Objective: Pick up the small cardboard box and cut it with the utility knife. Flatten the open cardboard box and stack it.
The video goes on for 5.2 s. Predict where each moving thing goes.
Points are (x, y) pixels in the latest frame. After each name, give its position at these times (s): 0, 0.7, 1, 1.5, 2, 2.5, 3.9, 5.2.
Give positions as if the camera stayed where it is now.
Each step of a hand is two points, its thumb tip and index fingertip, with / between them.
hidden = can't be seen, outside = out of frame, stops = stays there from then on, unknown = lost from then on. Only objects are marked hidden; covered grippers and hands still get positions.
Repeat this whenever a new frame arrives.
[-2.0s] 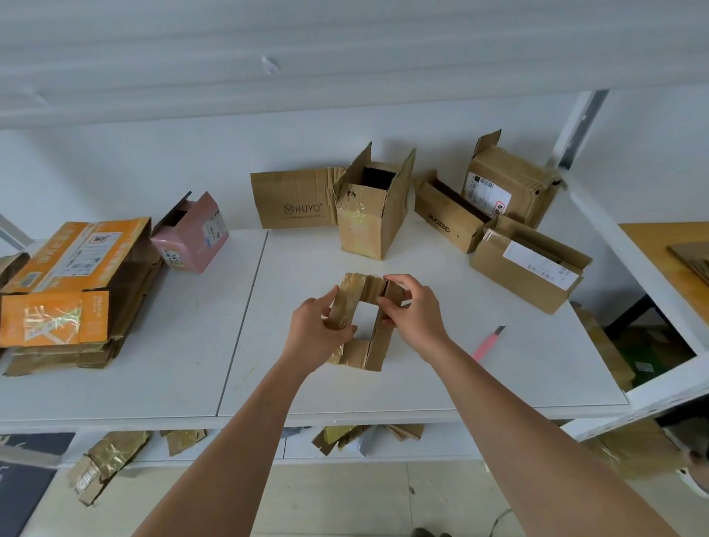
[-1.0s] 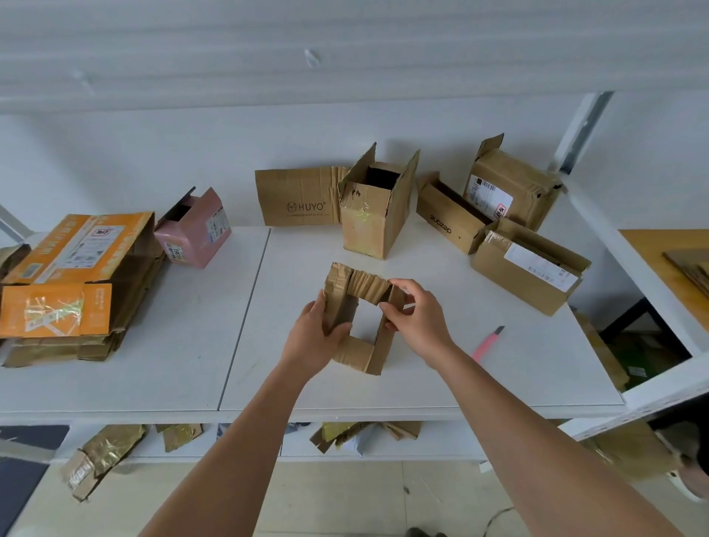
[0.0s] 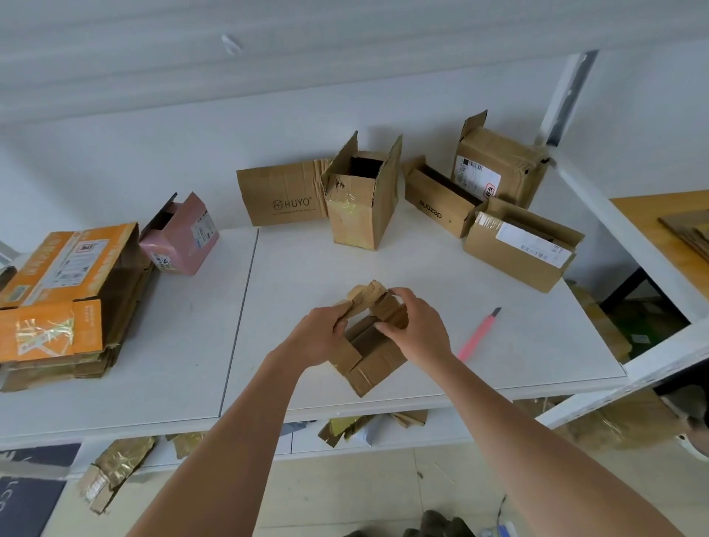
small brown cardboard box with 1519 label: (368, 339) (369, 332) (342, 328) (329, 354) (329, 354) (322, 358) outside outside
left hand: (343, 318)/(353, 323) (347, 343)/(351, 293) (319, 378)/(323, 307) (314, 381)/(311, 377) (316, 364)/(282, 345) (282, 373)/(282, 370) outside outside
right hand: (375, 319)/(390, 288) (415, 304)/(402, 304) (400, 330)/(384, 320) (360, 349)/(363, 332) (345, 358)/(352, 324) (343, 340)/(361, 301) outside outside

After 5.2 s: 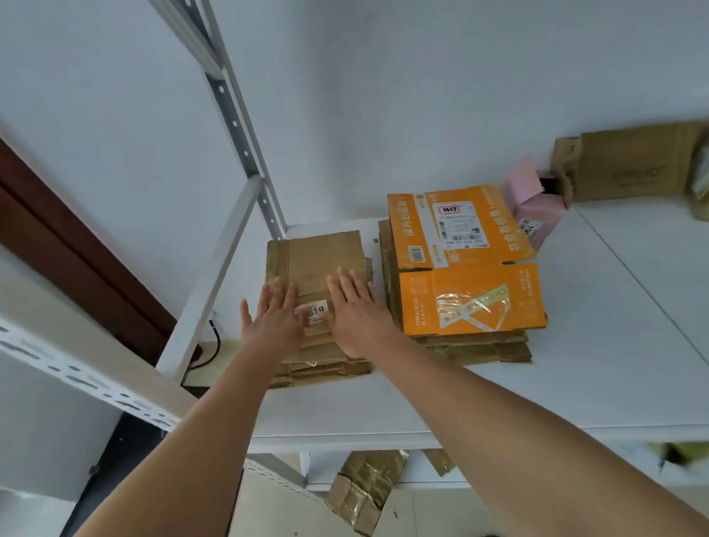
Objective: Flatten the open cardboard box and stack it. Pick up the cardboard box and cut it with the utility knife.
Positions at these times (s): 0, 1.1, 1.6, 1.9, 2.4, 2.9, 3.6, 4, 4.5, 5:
small brown cardboard box with 1519 label: (317, 286) hidden hidden hidden hidden hidden hidden hidden outside outside
taped brown cardboard box: (701, 183) (701, 183) (701, 183) (700, 179) outside outside outside outside outside outside
left hand: (303, 306)/(290, 280) outside outside outside outside outside outside outside outside outside
right hand: (321, 307)/(332, 270) outside outside outside outside outside outside outside outside outside

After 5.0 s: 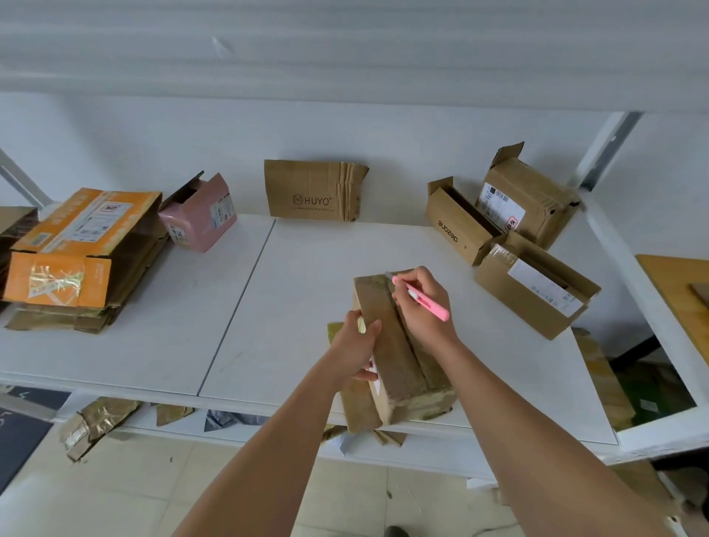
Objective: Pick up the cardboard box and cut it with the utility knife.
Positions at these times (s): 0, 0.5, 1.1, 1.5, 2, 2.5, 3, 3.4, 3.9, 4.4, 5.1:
taped brown cardboard box: (400, 349) (399, 348) (401, 350) (402, 349) (374, 337) (371, 337) (371, 337) (372, 338) (373, 337) (382, 317) (375, 322)
pink utility knife: (421, 298) (416, 305) (472, 408) (525, 425) (501, 339) (488, 365) (481, 366) (479, 393) (501, 407) (474, 353) (469, 357)
left hand: (378, 319)/(368, 315) (379, 320)/(366, 316) (377, 324)/(356, 290) (376, 325)/(374, 293) (393, 330)/(397, 298) (398, 349)/(393, 304) (395, 345)/(394, 301) (394, 348)/(394, 302) (390, 347)/(394, 301) (397, 305)/(365, 260) (382, 313)/(357, 281)
right hand: (398, 282)/(401, 284) (395, 294)/(398, 297) (434, 383)/(447, 401) (485, 379)/(486, 388) (474, 311)/(465, 314) (465, 333)/(461, 338) (458, 335)/(457, 345) (456, 359)/(456, 367) (468, 371)/(467, 379) (459, 320)/(458, 325) (459, 322)/(454, 327)

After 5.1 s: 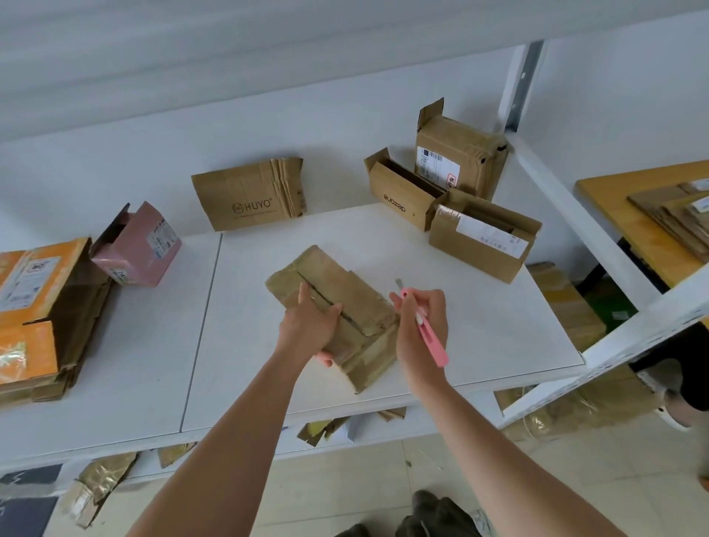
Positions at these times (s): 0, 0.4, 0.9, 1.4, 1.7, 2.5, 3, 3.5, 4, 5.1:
pink utility knife: (423, 324) (459, 328) (456, 331) (443, 346) (444, 352) (464, 347) (462, 323) (441, 340) (436, 355) (446, 336)
left hand: (338, 302)/(308, 277) (361, 308)/(333, 289) (379, 332)/(355, 281) (356, 340)/(353, 289) (356, 340)/(354, 292) (359, 338)/(346, 293) (367, 329)/(345, 289) (367, 330)/(345, 290) (368, 329)/(348, 289) (363, 322)/(345, 288)
right hand: (410, 293)/(406, 298) (435, 298)/(436, 303) (426, 300)/(429, 308) (418, 311)/(419, 320) (417, 319)/(421, 328) (461, 337)/(463, 318) (431, 302)/(435, 296) (413, 306)/(417, 312) (410, 318)/(416, 328) (456, 304)/(453, 286)

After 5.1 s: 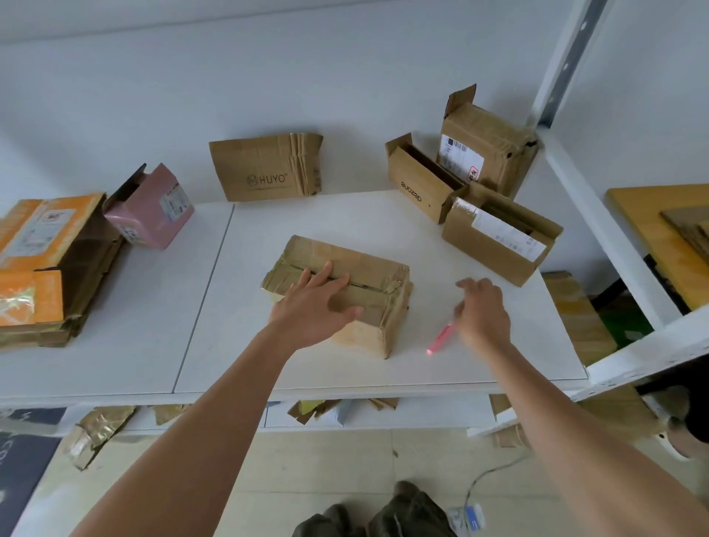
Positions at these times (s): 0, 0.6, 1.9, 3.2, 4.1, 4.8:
taped brown cardboard box: (339, 292) (305, 308) (311, 312) (296, 301) (318, 327) (323, 322)
pink utility knife: (445, 332) (432, 326) stops
left hand: (361, 308)/(348, 272) (288, 298)/(277, 303) (278, 308)/(268, 301) (273, 339)/(280, 320) (273, 327)/(247, 274) (250, 320)/(263, 287)
right hand: (460, 301)/(460, 282) (321, 307)/(334, 273) (351, 297)/(353, 287) (327, 285)/(318, 266) (362, 293)/(350, 269) (355, 315)/(400, 273)

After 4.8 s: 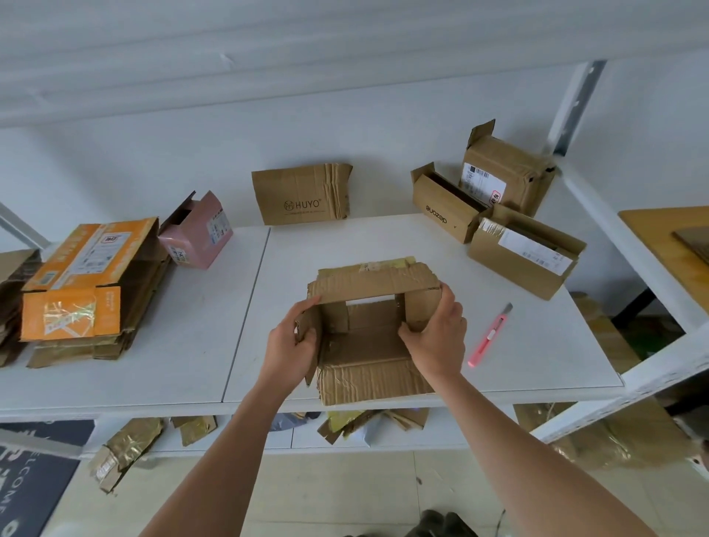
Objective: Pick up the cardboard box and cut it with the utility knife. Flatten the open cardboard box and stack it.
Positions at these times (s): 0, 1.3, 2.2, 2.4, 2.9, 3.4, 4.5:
taped brown cardboard box: (371, 330) (348, 320) (356, 303) (357, 302) (349, 281) (350, 329) (325, 346)
left hand: (305, 328)/(320, 296) (301, 340)/(296, 326) (307, 300)/(303, 298) (334, 300)/(311, 294) (265, 295)/(276, 249) (325, 382)/(328, 364) (249, 363)/(240, 365)
right hand: (399, 324)/(440, 285) (394, 334)/(414, 293) (390, 272)/(416, 257) (375, 291)/(413, 249) (422, 275)/(415, 258) (416, 322)/(420, 298) (357, 306)/(369, 305)

